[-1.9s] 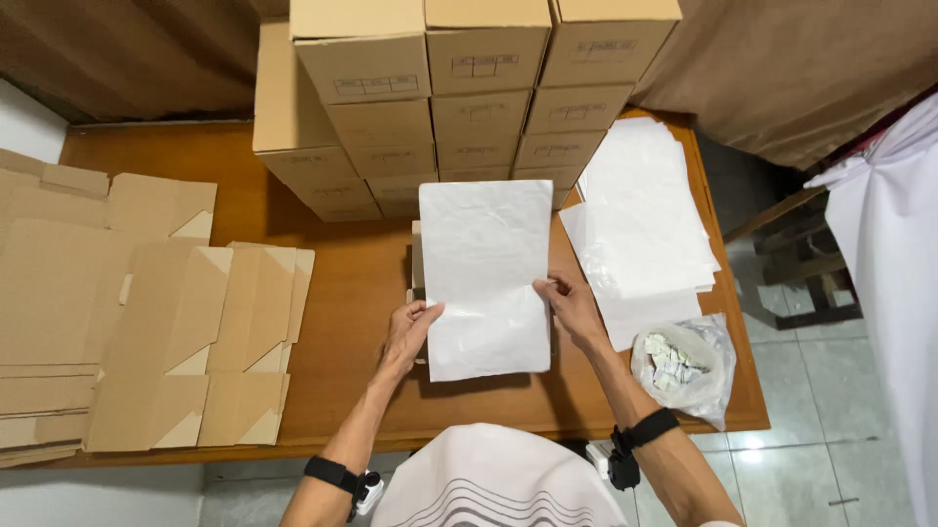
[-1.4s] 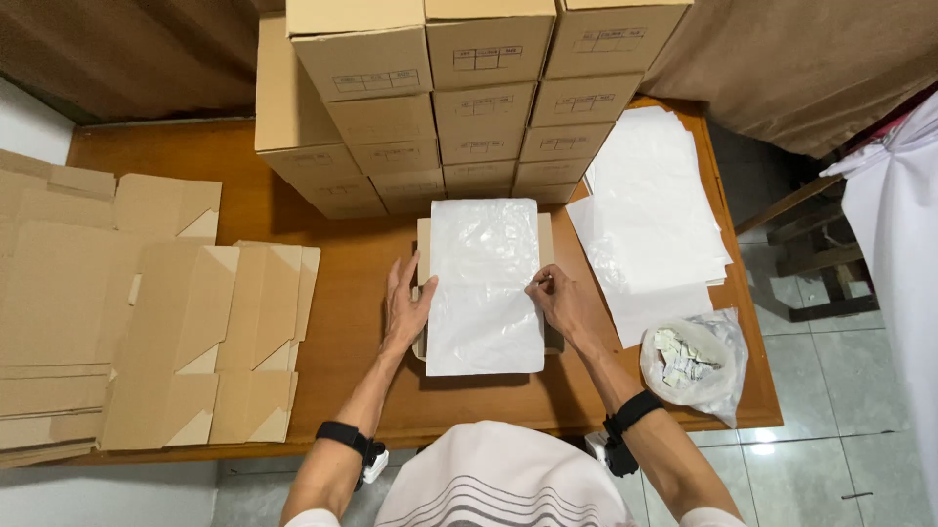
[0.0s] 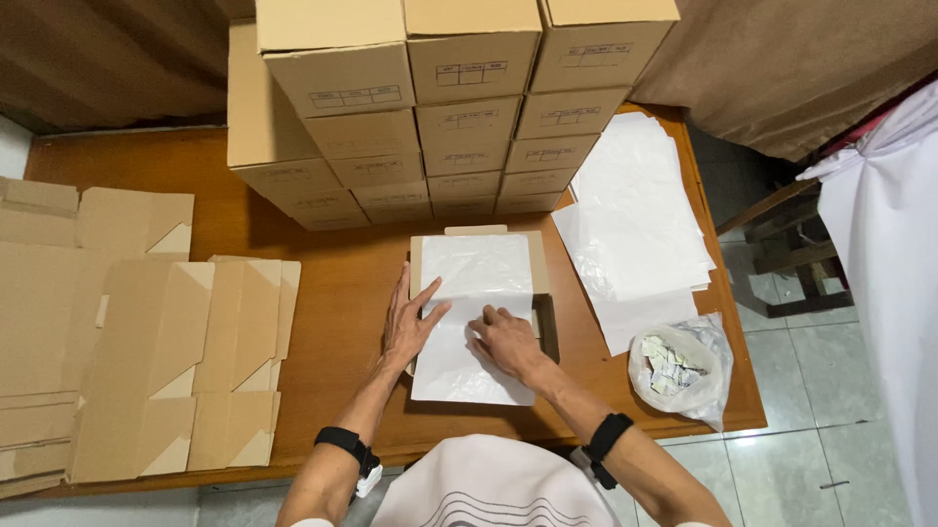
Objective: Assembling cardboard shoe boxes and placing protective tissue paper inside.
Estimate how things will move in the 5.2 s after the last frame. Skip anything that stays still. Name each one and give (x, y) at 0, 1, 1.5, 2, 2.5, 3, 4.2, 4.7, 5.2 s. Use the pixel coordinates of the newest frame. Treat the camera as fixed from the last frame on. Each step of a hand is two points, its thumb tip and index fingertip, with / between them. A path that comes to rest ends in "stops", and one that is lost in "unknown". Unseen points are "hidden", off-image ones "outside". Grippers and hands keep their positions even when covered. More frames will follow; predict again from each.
white tissue paper sheet: (473, 316) (472, 308) (481, 308) (479, 302) (475, 293) (482, 302) (480, 322) (486, 337) (485, 333)
left hand: (450, 308)/(440, 282) (440, 325)/(425, 275) (451, 327)/(452, 305) (446, 360)/(461, 327) (436, 316)/(438, 300) (437, 305)/(417, 283) (430, 316)/(421, 324) (465, 341)/(460, 331) (421, 335)/(409, 306)
right hand: (473, 342)/(473, 326) (495, 342)/(492, 328) (524, 335)/(511, 315) (535, 319)/(538, 313) (636, 345)/(637, 328) (640, 335)/(653, 337) (517, 298)/(534, 314) (524, 335)/(531, 334) (537, 323)/(537, 302)

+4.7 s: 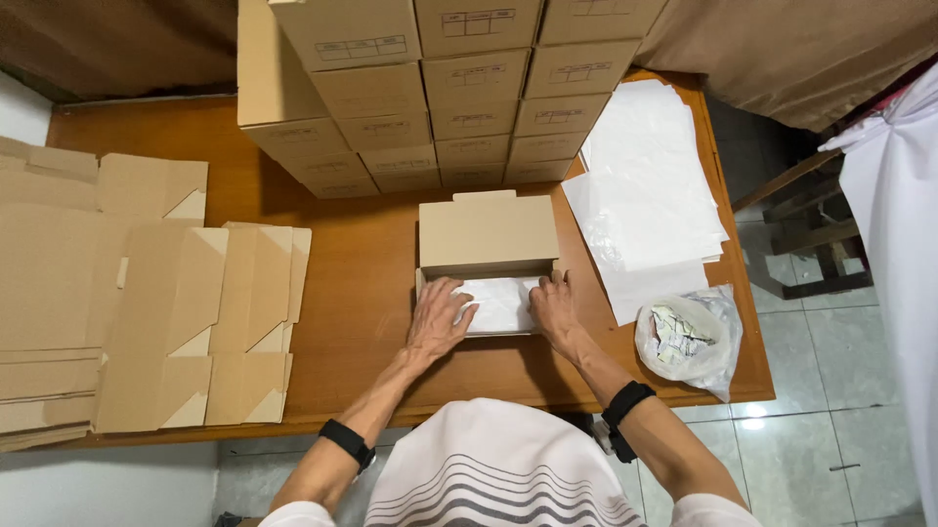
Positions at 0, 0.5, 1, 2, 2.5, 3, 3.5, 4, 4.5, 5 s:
brown cardboard shoe box: (488, 274) (488, 275) (495, 282) (502, 275) (507, 271) (497, 273) (492, 281) (486, 283) (491, 283) (493, 279)
left hand: (472, 306)/(467, 297) (428, 299)/(417, 271) (432, 308)/(420, 276) (438, 304)/(438, 294) (451, 316)/(443, 289) (443, 327)/(432, 292) (436, 314)/(413, 265) (470, 335)/(469, 284) (471, 323)/(471, 286) (471, 322)/(473, 276)
right hand: (531, 305)/(537, 304) (543, 290)/(544, 269) (511, 314)/(497, 292) (572, 300)/(570, 287) (563, 320)/(573, 283) (568, 267)/(567, 250) (573, 256)/(561, 256) (515, 332)/(517, 279) (515, 328)/(515, 283) (517, 323)/(511, 284)

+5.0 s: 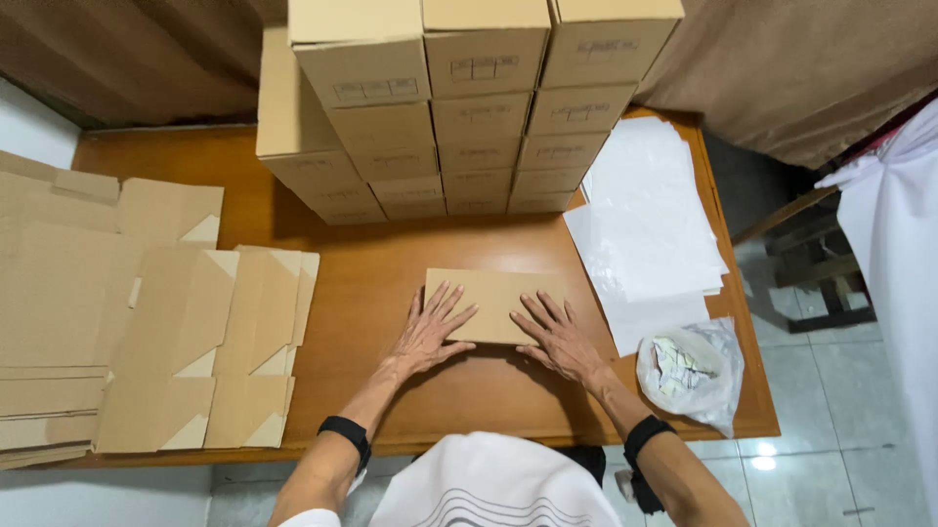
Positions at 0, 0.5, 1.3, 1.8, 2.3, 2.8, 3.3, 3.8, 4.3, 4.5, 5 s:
brown cardboard shoe box: (495, 307) (494, 318) (384, 351) (240, 257) (170, 63) (197, 9) (239, 83) stops
brown cardboard shoe box: (167, 350) (167, 350) (167, 350) (167, 350) (167, 350) (167, 350) (167, 350) (167, 350) (178, 334) (178, 333) (181, 322)
left hand: (473, 349)/(475, 304) (469, 347)/(470, 310) (427, 415)/(363, 383) (272, 351)/(251, 313) (168, 146)/(182, 131) (175, 73)/(195, 60) (191, 94)/(215, 89) (215, 310)/(176, 287) (175, 350)/(103, 324) (178, 350)/(114, 321) (247, 342)/(216, 315)
right hand: (518, 353)/(513, 313) (536, 306)/(549, 268) (454, 374)/(448, 340) (334, 323)/(339, 274) (230, 188)/(252, 137) (248, 133)/(247, 68) (268, 170)/(254, 109) (277, 246)/(266, 215) (280, 281)/(277, 250) (296, 288)/(293, 257) (366, 302)/(364, 276)

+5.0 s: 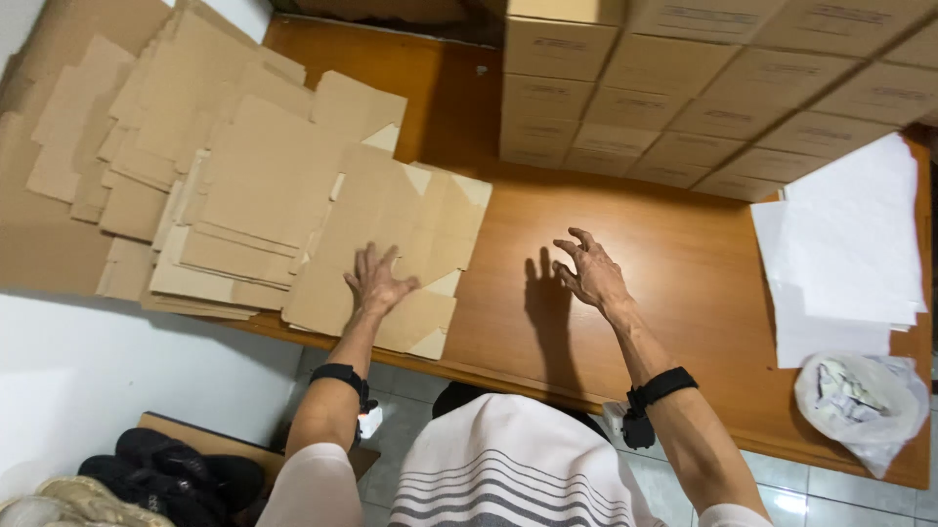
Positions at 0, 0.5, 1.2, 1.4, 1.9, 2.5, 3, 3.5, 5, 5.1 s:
brown cardboard shoe box: (356, 246) (349, 251) (348, 241) (351, 239) (420, 227) (589, 270) (674, 227) (631, 289) (633, 305) (622, 302)
left hand: (415, 278)/(387, 246) (460, 286)/(436, 267) (373, 311)/(343, 286) (333, 291)/(329, 285) (389, 292)/(389, 271) (508, 250)/(510, 256) (561, 223)/(569, 219) (543, 279)/(544, 287) (542, 284)/(532, 295) (543, 283)/(531, 294)
right hand: (557, 267)/(557, 241) (609, 286)/(597, 261) (490, 269)/(484, 249) (459, 261)/(451, 239) (472, 248)/(470, 193) (663, 258)/(650, 226) (767, 231)/(771, 217) (699, 257)/(704, 227) (752, 343)/(740, 292) (736, 370)/(734, 298)

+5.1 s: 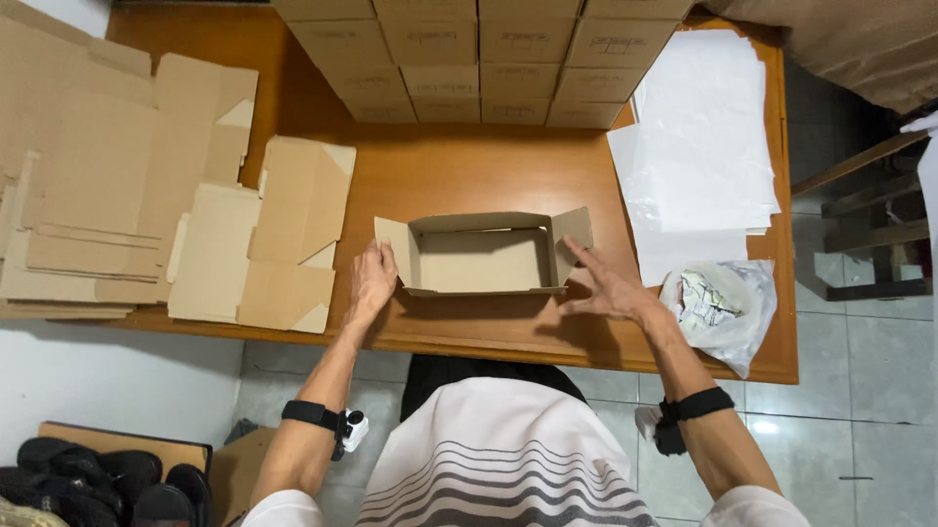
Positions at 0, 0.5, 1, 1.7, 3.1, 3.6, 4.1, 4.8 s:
brown cardboard shoe box: (481, 253) (498, 244) (502, 231) (505, 230) (506, 233) (502, 233) (495, 197) (487, 222)
left hand: (387, 241)/(383, 254) (417, 237)/(415, 245) (453, 253)/(432, 216) (463, 240)/(455, 224) (471, 227)/(446, 192) (426, 194)/(432, 219) (408, 211)/(415, 213) (419, 237)/(412, 227)
right hand: (565, 306)/(564, 235) (547, 256)/(579, 222) (549, 246)/(543, 213) (542, 226)/(558, 189) (544, 216)/(568, 197) (587, 202)/(572, 222) (590, 195)/(576, 223) (597, 217)/(599, 219)

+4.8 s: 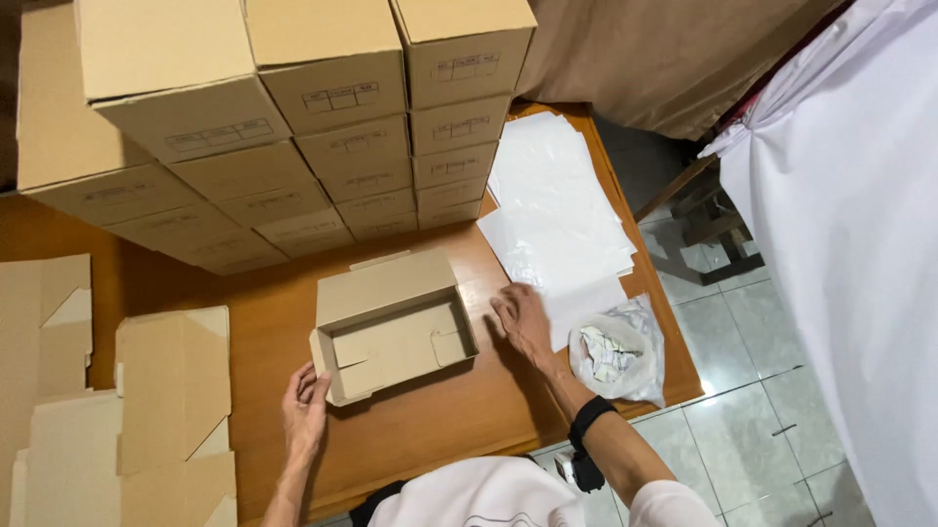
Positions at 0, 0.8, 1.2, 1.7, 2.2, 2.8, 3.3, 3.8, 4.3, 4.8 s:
brown cardboard shoe box: (393, 331) (394, 333) (395, 335) (397, 338) (401, 333) (393, 336) (407, 335) (410, 330) (413, 336) (408, 338)
white tissue paper sheet: (550, 269) (536, 273) (538, 278) (535, 275) (498, 286) (413, 341) (427, 337) (414, 361) (419, 355) (417, 347)
left hand: (326, 374)/(316, 363) (330, 377)/(314, 351) (332, 385)/(318, 359) (334, 383)/(318, 357) (340, 381)/(325, 357) (337, 340)/(317, 315) (370, 320)/(347, 318) (365, 323)/(363, 330) (367, 331)/(344, 331) (373, 342)/(373, 325)
right hand: (494, 299)/(496, 296) (500, 289)/(517, 265) (525, 306)/(532, 277) (506, 308)/(524, 291) (479, 276)/(485, 275) (403, 315)/(402, 309) (465, 293)/(480, 273) (447, 304)/(454, 284) (409, 364)/(408, 351) (430, 315)/(423, 306)

